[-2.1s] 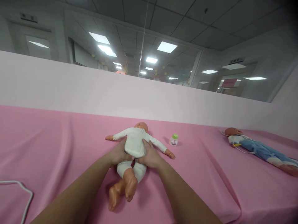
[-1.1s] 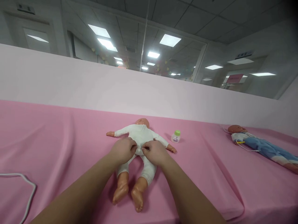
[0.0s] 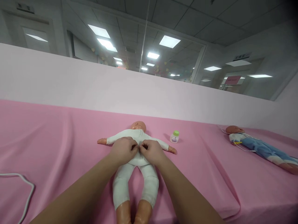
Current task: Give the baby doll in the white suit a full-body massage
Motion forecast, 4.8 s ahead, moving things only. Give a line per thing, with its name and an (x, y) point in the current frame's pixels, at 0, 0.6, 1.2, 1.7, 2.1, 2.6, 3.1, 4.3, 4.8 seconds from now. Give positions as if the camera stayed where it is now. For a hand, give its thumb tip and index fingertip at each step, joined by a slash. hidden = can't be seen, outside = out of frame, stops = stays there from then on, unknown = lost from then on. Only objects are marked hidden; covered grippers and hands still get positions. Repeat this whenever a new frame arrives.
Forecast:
left hand: (135, 147)/(134, 153) (136, 146)/(130, 155) (136, 145)/(136, 145) (137, 147)/(139, 143) (137, 148)/(139, 139) (136, 149)/(138, 136) (136, 150)/(138, 137) (135, 143)/(137, 143) (136, 146)/(136, 151)
right hand: (142, 147)/(142, 152) (141, 147)/(143, 154) (142, 145)/(141, 146) (142, 147)/(140, 143) (141, 148)/(140, 139) (141, 147)/(142, 136) (140, 149)/(142, 135) (141, 145)/(138, 144) (143, 146)/(142, 151)

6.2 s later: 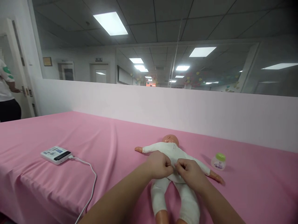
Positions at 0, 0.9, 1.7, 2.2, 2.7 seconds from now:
right hand: (175, 165)/(183, 173) (179, 171)/(187, 178) (181, 159)/(186, 160) (178, 160)/(182, 158) (175, 159)/(179, 154)

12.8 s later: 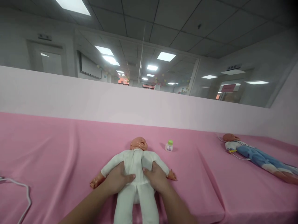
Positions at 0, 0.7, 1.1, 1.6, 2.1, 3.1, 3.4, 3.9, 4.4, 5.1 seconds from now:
left hand: (136, 174)/(133, 169) (140, 134)/(139, 136) (142, 139)/(139, 138) (138, 140)/(138, 138) (139, 140)/(138, 139) (138, 140)/(138, 138) (142, 141)/(139, 138) (138, 141)/(138, 138) (141, 140)/(139, 138) (141, 141)/(139, 138)
right hand: (144, 168)/(146, 167) (146, 135)/(143, 136) (142, 140)/(144, 138) stops

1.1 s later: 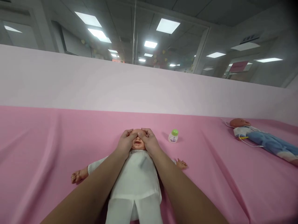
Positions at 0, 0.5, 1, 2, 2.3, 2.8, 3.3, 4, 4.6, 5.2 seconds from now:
left hand: (138, 133)/(134, 130) (133, 133)/(133, 130) (135, 133)/(134, 131) (133, 133)/(134, 130) (138, 135)/(135, 130) (133, 134)/(134, 130) (137, 133)/(135, 130) (137, 134)/(135, 130) (139, 135)/(135, 131) (140, 144)/(133, 129)
right hand: (139, 133)/(141, 130) (143, 134)/(142, 128) (142, 132)/(142, 129) (143, 135)/(142, 129) (139, 136)/(142, 130) (143, 135)/(143, 129) (141, 134)/(142, 130) (141, 133)/(142, 130) (139, 135)/(142, 131) (140, 150)/(146, 126)

